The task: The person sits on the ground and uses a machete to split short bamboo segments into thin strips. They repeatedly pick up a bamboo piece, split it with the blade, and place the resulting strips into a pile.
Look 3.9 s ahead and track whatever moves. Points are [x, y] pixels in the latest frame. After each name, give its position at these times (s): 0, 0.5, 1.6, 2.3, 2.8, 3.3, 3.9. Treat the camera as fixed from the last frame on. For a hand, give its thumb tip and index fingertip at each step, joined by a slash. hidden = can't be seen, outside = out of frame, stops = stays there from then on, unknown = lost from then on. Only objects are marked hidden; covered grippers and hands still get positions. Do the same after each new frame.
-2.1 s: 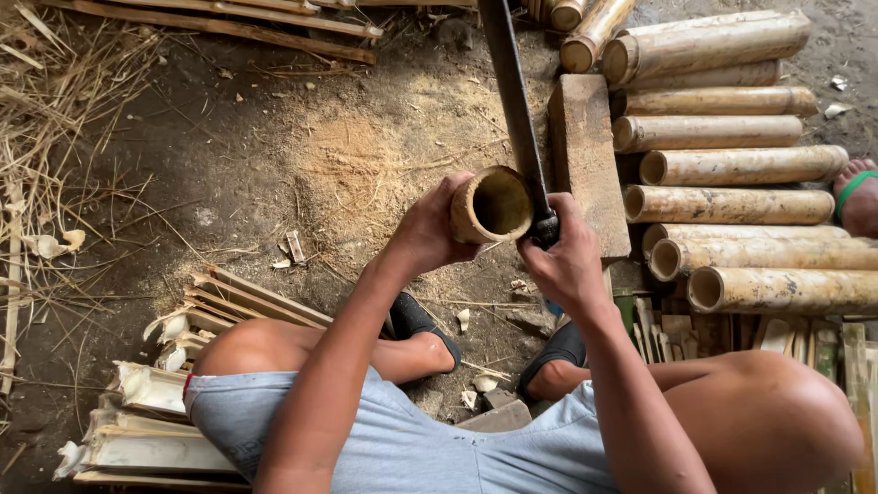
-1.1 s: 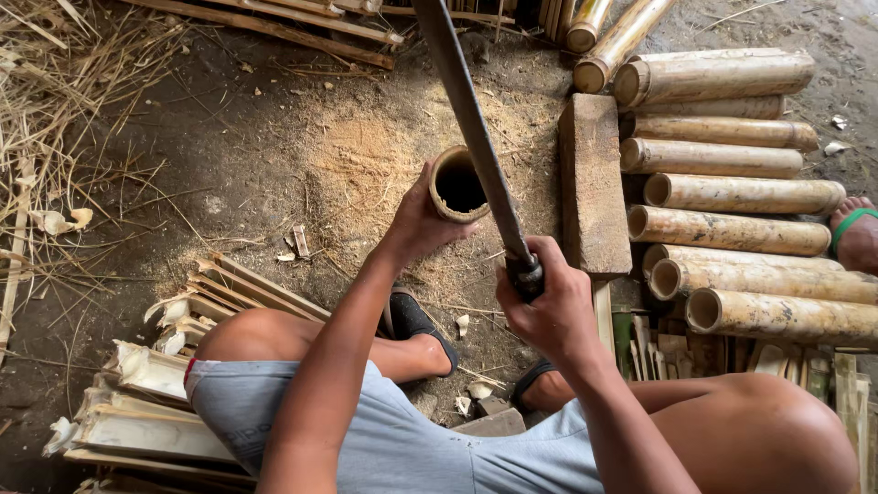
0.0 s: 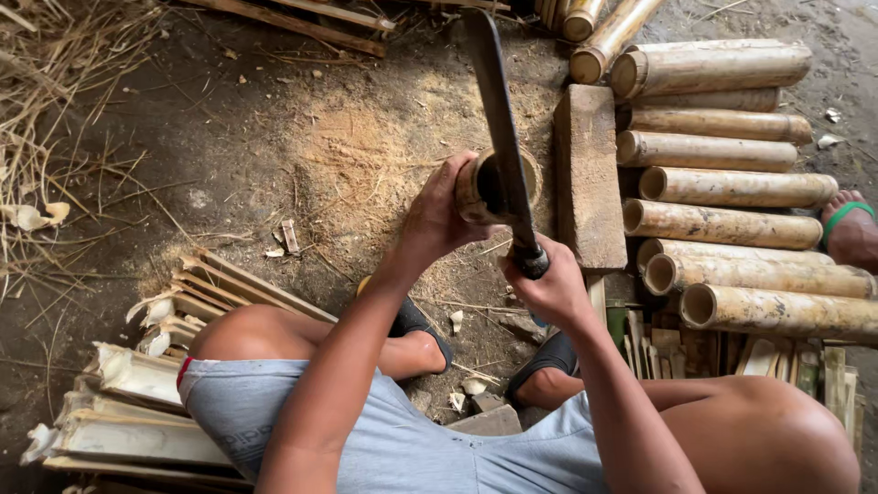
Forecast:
machete with dark handle: [505, 148] [493, 141] [474, 156] [499, 150] [463, 175] [490, 134] [572, 137]
tan bamboo segment: [491, 189] [473, 181] [471, 190] [501, 184] [468, 198] [460, 188] [467, 190]
left hand: [498, 226]/[484, 155] [507, 219]/[454, 161] [440, 177]/[470, 184] [514, 225]/[474, 156] [493, 221]/[451, 171] [478, 227]/[456, 154] [475, 232]/[458, 156]
right hand: [500, 262]/[514, 261] [485, 264]/[512, 248] [490, 263]/[503, 250] [523, 242]/[530, 237] [470, 284]/[490, 263] [499, 268]/[524, 253] [516, 291]/[539, 274]

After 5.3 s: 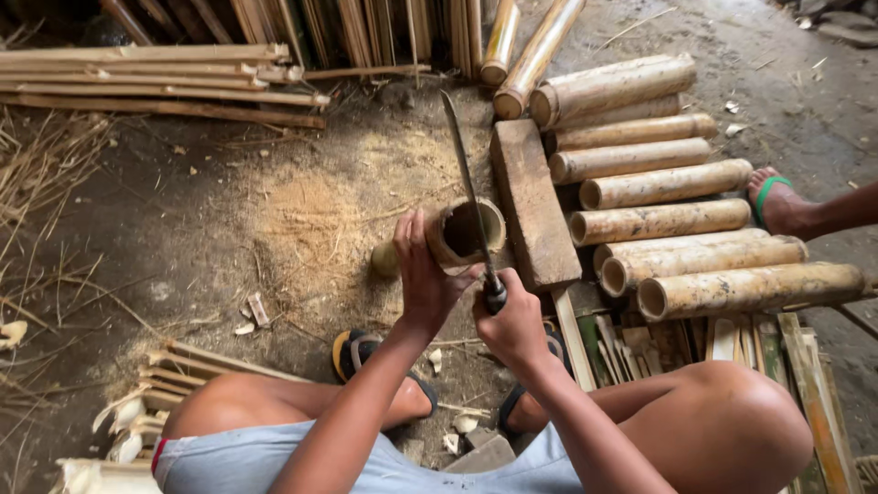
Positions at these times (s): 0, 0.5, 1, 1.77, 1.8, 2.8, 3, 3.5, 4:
machete with dark handle: [473, 203] [440, 178] [423, 209] [434, 198] [435, 194] [439, 209] [449, 219] [500, 238] [485, 248]
tan bamboo segment: [450, 239] [414, 239] [415, 242] [429, 233] [430, 232] [442, 235] [459, 242] [395, 216] [423, 222]
left hand: [479, 268]/[420, 218] [435, 274]/[399, 198] [431, 283]/[410, 200] [445, 274]/[416, 194] [446, 272]/[414, 193] [449, 279]/[423, 202] [462, 289]/[442, 212] [431, 223]/[375, 188] [457, 244]/[369, 184]
right hand: [477, 294]/[490, 280] [466, 303]/[484, 289] [459, 309]/[476, 294] [452, 302]/[461, 289] [450, 300]/[456, 288] [462, 286]/[469, 282] [478, 291]/[487, 284] [481, 267]/[500, 269] [450, 215]/[451, 191]

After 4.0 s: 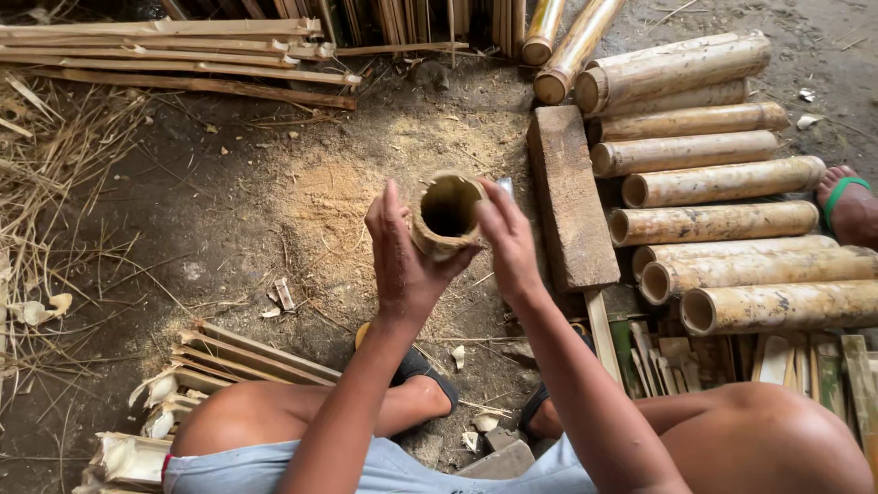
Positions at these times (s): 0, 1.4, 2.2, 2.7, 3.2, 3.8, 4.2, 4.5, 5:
tan bamboo segment: [446, 222] [407, 241] [433, 286] [443, 246] [442, 274] [487, 299] hidden [458, 310] [483, 303]
left hand: [480, 246]/[393, 183] [301, 152]/[309, 188] [276, 124]/[292, 166] [492, 216]/[485, 182] [393, 150]/[401, 197] [110, 125]/[148, 164] [278, 106]/[306, 165] [335, 144]/[357, 188] [412, 166]/[420, 207]
right hand: [475, 216]/[476, 190] [618, 237]/[608, 250] [586, 251]/[565, 258] [480, 209]/[463, 194] [445, 217]/[440, 229] [581, 241]/[570, 241] [504, 257]/[487, 263] [457, 230]/[452, 245] [484, 239]/[471, 245]

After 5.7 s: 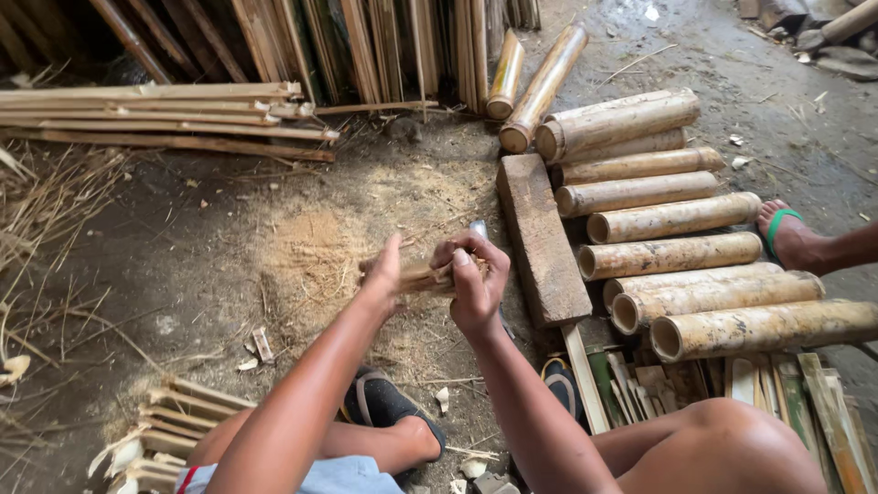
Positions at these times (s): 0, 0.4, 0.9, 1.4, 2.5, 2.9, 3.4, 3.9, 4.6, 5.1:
tan bamboo segment: [418, 279] [383, 278] [290, 198] [107, 247] [232, 425] [199, 386] stops
dark-speckled bamboo segment: [669, 255] [669, 255] [669, 255] [669, 255] [669, 255] [669, 255] [669, 255] [640, 209] [679, 259] [473, 187]
left hand: [399, 233]/[399, 253] [387, 233]/[397, 245] [345, 178]/[296, 172] [152, 178]/[180, 187] [260, 379]/[233, 374] [303, 290]/[280, 280] [411, 267]/[400, 249] [575, 252]/[565, 230] [662, 269]/[622, 232] [508, 219]/[443, 137]
right hand: [456, 262]/[441, 263] [404, 364]/[400, 343] [371, 308]/[389, 246] [280, 301]/[273, 238] [300, 366]/[303, 348] [381, 353]/[394, 336] [576, 325]/[570, 305] [581, 283]/[579, 273] [631, 283]/[668, 239] [466, 238]/[496, 147]

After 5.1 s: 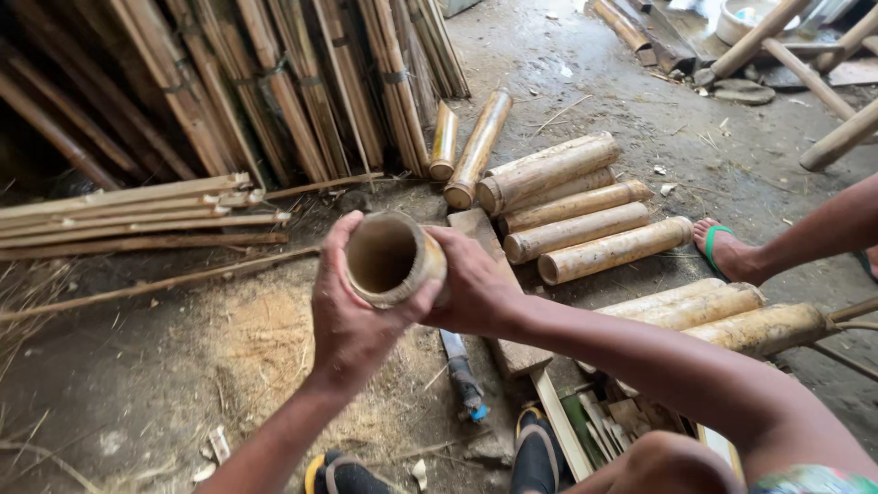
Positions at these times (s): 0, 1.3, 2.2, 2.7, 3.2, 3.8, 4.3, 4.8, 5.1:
machete with dark handle: [457, 357] [444, 331] [369, 308] [331, 284] [322, 264] [324, 299] [392, 279] [375, 290] [360, 286]
dark-speckled bamboo segment: [398, 263] [340, 314] [331, 325] [324, 321] [334, 321] [340, 318] [381, 309] [373, 315] [343, 295]
left hand: [433, 292]/[360, 221] [382, 331]/[328, 280] [370, 348]/[322, 314] [364, 345]/[325, 307] [365, 342]/[333, 304] [374, 342]/[319, 298] [410, 331]/[360, 277] [406, 335]/[348, 295] [381, 312]/[331, 272]
right hand: [406, 309]/[418, 219] [437, 355]/[444, 361] [394, 378]/[402, 352] [380, 394]/[380, 354] [380, 402]/[402, 366] [382, 392]/[399, 360] [434, 369]/[443, 352] [406, 390]/[421, 375] [417, 411]/[432, 384]

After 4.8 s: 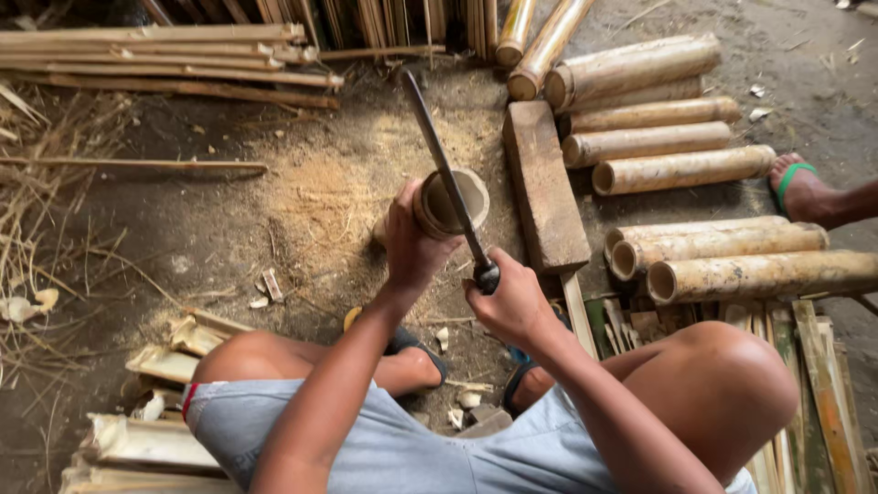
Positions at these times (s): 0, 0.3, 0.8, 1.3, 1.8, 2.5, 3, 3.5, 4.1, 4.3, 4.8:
machete with dark handle: [450, 181] [449, 167] [459, 166] [441, 167] [478, 135] [491, 147] [473, 164] [518, 167] [486, 178] [512, 147] [515, 141]
dark-speckled bamboo segment: [442, 209] [415, 183] [375, 177] [396, 187] [436, 182] [464, 193] [473, 194] [508, 195] [507, 200] [488, 199] [496, 199]
left hand: [465, 236]/[418, 185] [447, 208]/[401, 160] [419, 202]/[370, 155] [437, 207]/[383, 163] [472, 212]/[437, 160] [487, 228]/[454, 160] [490, 226]/[461, 160] [516, 231]/[490, 162] [522, 230]/[485, 170] [514, 230]/[491, 176] [511, 238]/[497, 162]
right hand: [469, 283]/[484, 272] [491, 298]/[505, 277] [475, 269]/[489, 255] [466, 274]/[478, 257] [497, 259]/[509, 237] [500, 269]/[523, 251] [492, 265]/[510, 251] [524, 268]/[533, 256] [499, 294]/[513, 284] [511, 286]/[522, 270] [523, 273]/[541, 262]

